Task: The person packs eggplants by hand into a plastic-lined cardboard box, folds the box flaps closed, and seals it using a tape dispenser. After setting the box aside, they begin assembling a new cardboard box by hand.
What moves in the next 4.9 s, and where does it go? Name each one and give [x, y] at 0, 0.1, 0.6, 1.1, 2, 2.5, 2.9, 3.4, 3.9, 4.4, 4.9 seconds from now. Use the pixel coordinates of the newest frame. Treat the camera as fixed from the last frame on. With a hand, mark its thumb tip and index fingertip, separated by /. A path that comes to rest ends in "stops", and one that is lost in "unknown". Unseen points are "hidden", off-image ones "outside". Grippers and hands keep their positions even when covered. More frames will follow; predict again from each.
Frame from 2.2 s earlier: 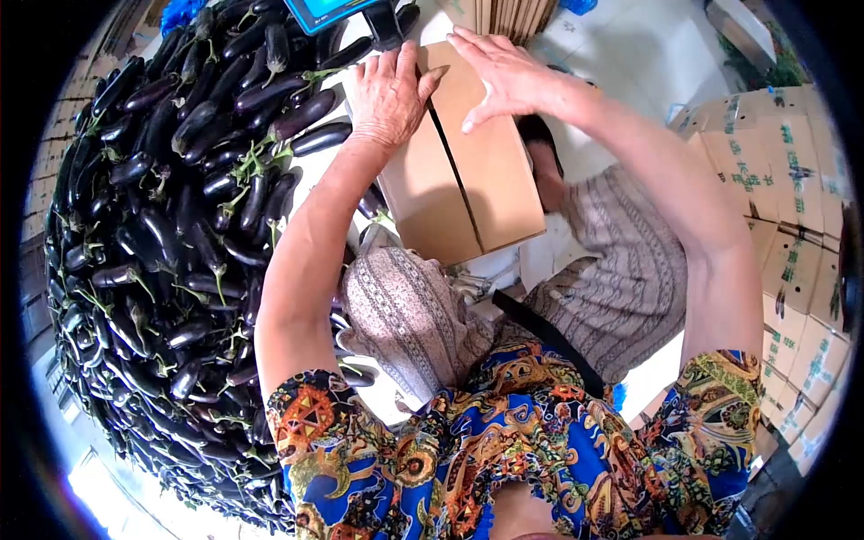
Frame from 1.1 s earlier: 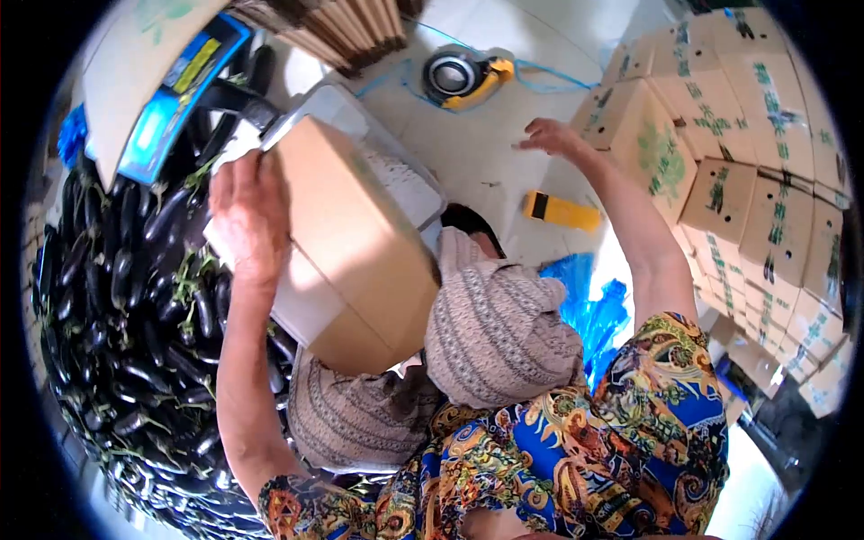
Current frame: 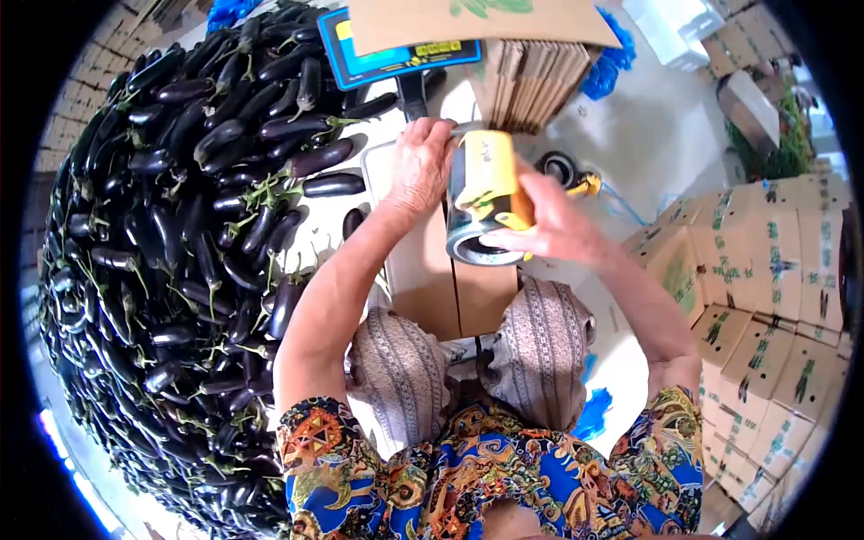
assembled cardboard box: [445, 263] [450, 250] [441, 233] [441, 233] [441, 233] [441, 233] [441, 233] [441, 233] [448, 240] [445, 244] [445, 250]
yellow tape dispenser: [486, 196] [488, 193] [508, 199] [508, 210] [451, 227] [460, 231] [458, 230] [457, 233] [441, 236] stops
left hand: [456, 145]/[454, 133] [435, 138]/[434, 122] [482, 226]/[451, 179] [452, 196]/[451, 194] [326, 235]/[329, 241] [392, 228]/[387, 229] [393, 230]/[391, 233] [365, 170]/[362, 158] [454, 164]/[454, 134] [471, 167]/[493, 135] [463, 161]/[473, 145]
right hand: [493, 243]/[488, 173] [492, 226]/[484, 162] [494, 247]/[490, 190] [488, 258]/[493, 190] [481, 248]/[465, 199] [481, 250]/[464, 203] [486, 252]/[463, 203] [482, 248]/[472, 205] [480, 249]/[465, 205] stops

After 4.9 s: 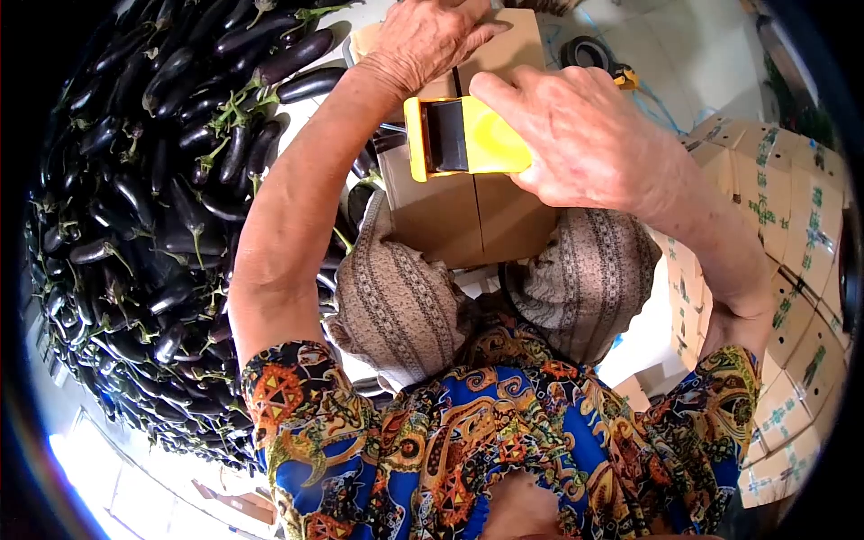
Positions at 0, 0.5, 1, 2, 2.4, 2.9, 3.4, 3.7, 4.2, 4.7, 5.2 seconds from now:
assembled cardboard box: [462, 148] [460, 140] [462, 143] [466, 141] [450, 142] [489, 124] [442, 109] [446, 108] [438, 109] [435, 114] [496, 126]
yellow tape dispenser: [466, 136] [473, 136] [473, 134] [607, 132] [574, 130] [597, 129] [370, 90] [396, 92] [595, 145] [552, 132] [590, 125]
left hand: [482, 33]/[495, 15] [509, 33]/[543, 10] [521, 33]/[531, 19] [519, 37]/[531, 19] [366, 106]/[391, 105] [431, 81]/[461, 90] [354, 84]/[353, 62] [357, 77]/[354, 57] [354, 68]/[350, 66] [361, 63]/[376, 77] [412, 69]/[452, 82]
right hand: [525, 157]/[494, 91] [539, 162]/[500, 79] [538, 159]/[501, 83] [620, 158]/[621, 116] [577, 150]/[591, 117] [610, 172]/[632, 118] [426, 104]/[415, 56] [456, 123]/[441, 51] [612, 182]/[628, 134] [552, 155]/[568, 121] [614, 167]/[629, 110]

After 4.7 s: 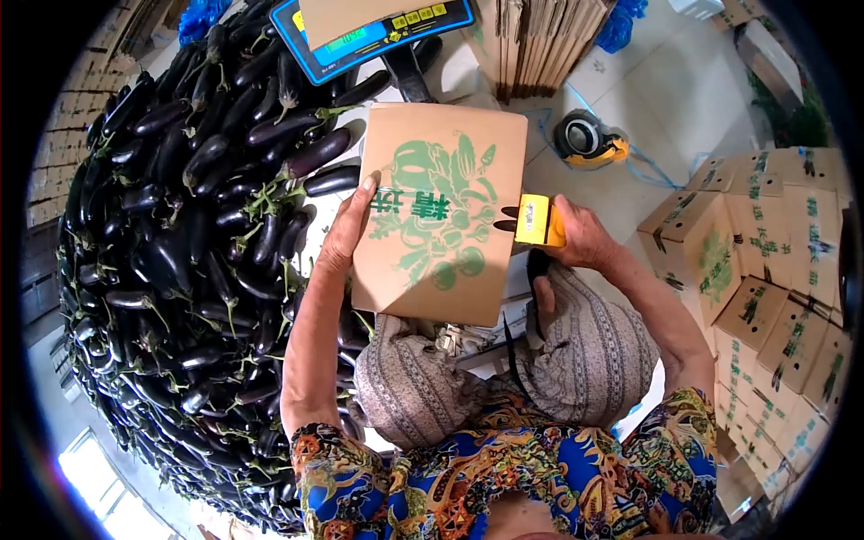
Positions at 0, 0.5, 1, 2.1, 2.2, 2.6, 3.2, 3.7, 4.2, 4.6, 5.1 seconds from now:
assembled cardboard box: [439, 213] [496, 219] [468, 203] [414, 208] [410, 209] [416, 207] [536, 228] [531, 237] [523, 235] [467, 258] [473, 204]
yellow tape dispenser: [540, 221] [559, 219] [424, 200] [596, 250] [581, 242] [526, 208] [636, 164] [583, 186] [573, 181] [459, 204] [599, 184]
dark purple eggplant: [366, 232] [366, 232] [366, 232] [366, 232] [366, 232] [366, 232] [366, 232] [371, 226] [311, 224] stops
left hand: [369, 177]/[386, 184] [413, 178]/[449, 186] [396, 170]/[390, 142] [366, 164]/[365, 160] [364, 164]/[362, 164] [367, 164]/[366, 160] [551, 265]/[577, 217] [386, 235]/[359, 238] [380, 246]/[374, 238] [364, 281]/[391, 284] [328, 173]/[339, 161]
right hand: [542, 243]/[553, 209] [585, 253]/[591, 199] [478, 223]/[476, 177] [603, 269]/[613, 243] [592, 260]/[602, 235] [520, 215]/[523, 220] [648, 147]/[619, 118] [583, 164]/[567, 156] [565, 165]/[558, 157] [443, 192]/[438, 180] [622, 175]/[596, 150]

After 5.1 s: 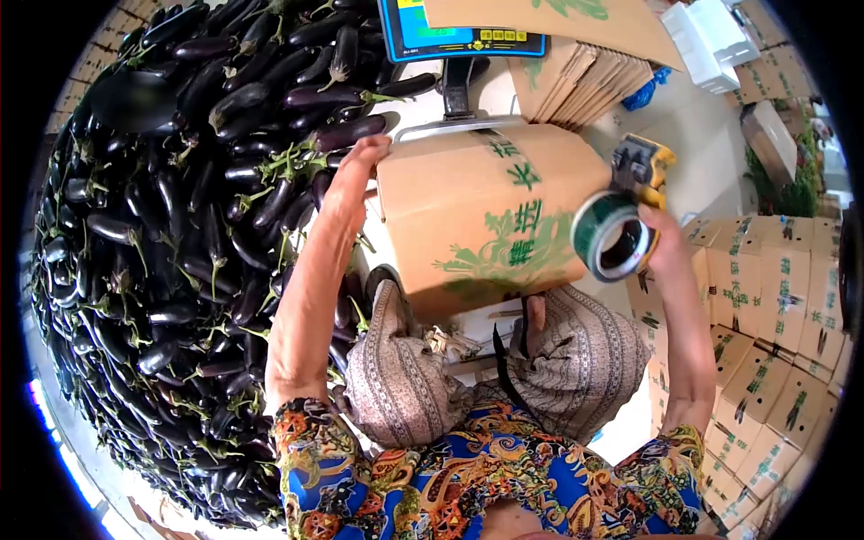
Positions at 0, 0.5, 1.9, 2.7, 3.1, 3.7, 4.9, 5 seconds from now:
assembled cardboard box: [489, 216] [464, 237] [493, 234] stops
yellow tape dispenser: [621, 213] [598, 238] [496, 243] [466, 230] [464, 231] [478, 231] [548, 247] [597, 257]
left hand: [381, 148]/[388, 141] [383, 146]/[411, 153] [459, 205]/[457, 219] [316, 208]/[319, 222] [390, 215]/[393, 224] [401, 194]/[391, 179] [429, 177]/[396, 145] [428, 175]/[398, 144]
right hand: [643, 208]/[622, 187] [600, 227]/[585, 211] [511, 273]/[534, 221] [500, 260]/[508, 211] [489, 256]/[491, 213] [484, 256]/[484, 213] [573, 270]/[576, 223] [611, 277]/[622, 236]

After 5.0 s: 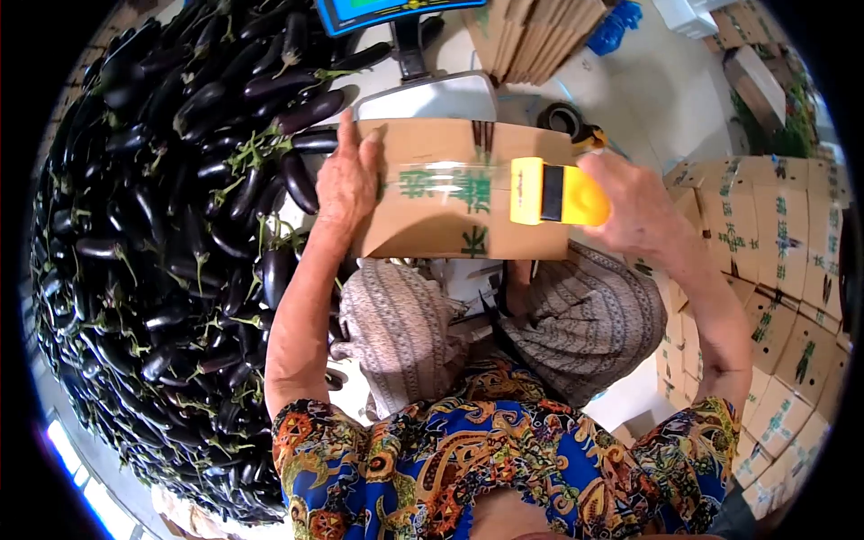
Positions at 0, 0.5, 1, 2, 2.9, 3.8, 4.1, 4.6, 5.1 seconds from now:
assembled cardboard box: [459, 189] [475, 185] [494, 181] [492, 178] [485, 185] [532, 195] [561, 200] [684, 232] [720, 269]
yellow tape dispenser: [558, 193] [592, 207] [563, 207] [561, 210] hidden [594, 289] stops
left hand: [377, 136]/[346, 112] [372, 131]/[347, 111] [373, 131]/[351, 110] [361, 128]/[352, 129] [484, 151]/[483, 108] [351, 190]/[370, 182] [364, 185]/[385, 179] [674, 136]/[656, 144] [704, 216]/[679, 215]
right hand: [582, 216]/[586, 169] [613, 224]/[623, 190] [574, 223]/[588, 188] [546, 203]/[545, 191] [498, 158]/[507, 116] [577, 160]/[536, 158] [579, 177]/[545, 172] [650, 250]/[626, 239] [703, 315]/[688, 306]

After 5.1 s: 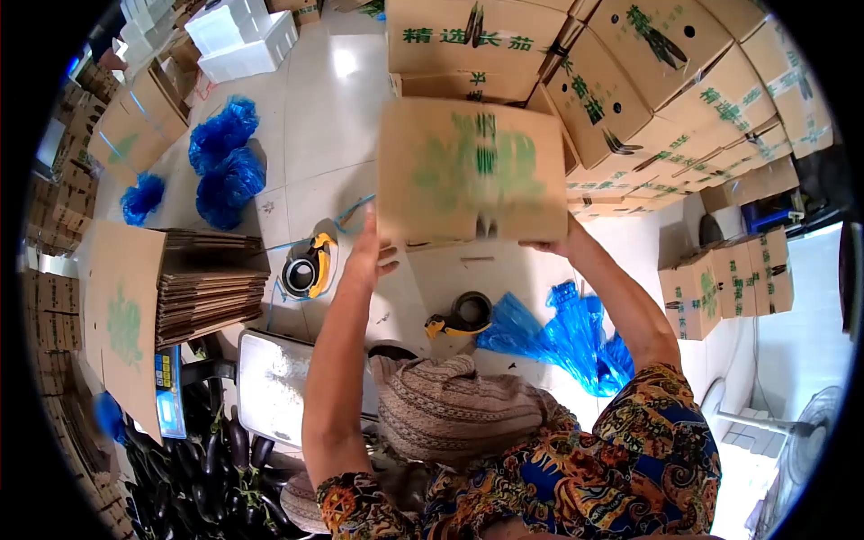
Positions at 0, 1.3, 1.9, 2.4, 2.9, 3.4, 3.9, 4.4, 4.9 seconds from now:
assembled cardboard box: [470, 171] [471, 146] [457, 143] [448, 164] stops
flat cardboard box with green print: [124, 321] [124, 321] [124, 321] [124, 321] [122, 339] [157, 474] [177, 451] [179, 441] [308, 483]
left hand: [381, 202]/[391, 211] [372, 212]/[387, 216] [389, 214]/[404, 212] [340, 259]/[313, 243] [145, 413]/[130, 400] outside/[192, 536] [341, 490]/[320, 481] [375, 482]/[369, 465] outside
right hand: [539, 193]/[524, 205] [493, 221]/[489, 215] [450, 220]/[447, 215] [422, 243]/[414, 241] [309, 334]/[308, 333] [216, 502]/[162, 440] outside/[142, 459] [211, 526]/[207, 510] [290, 503]/[285, 484]

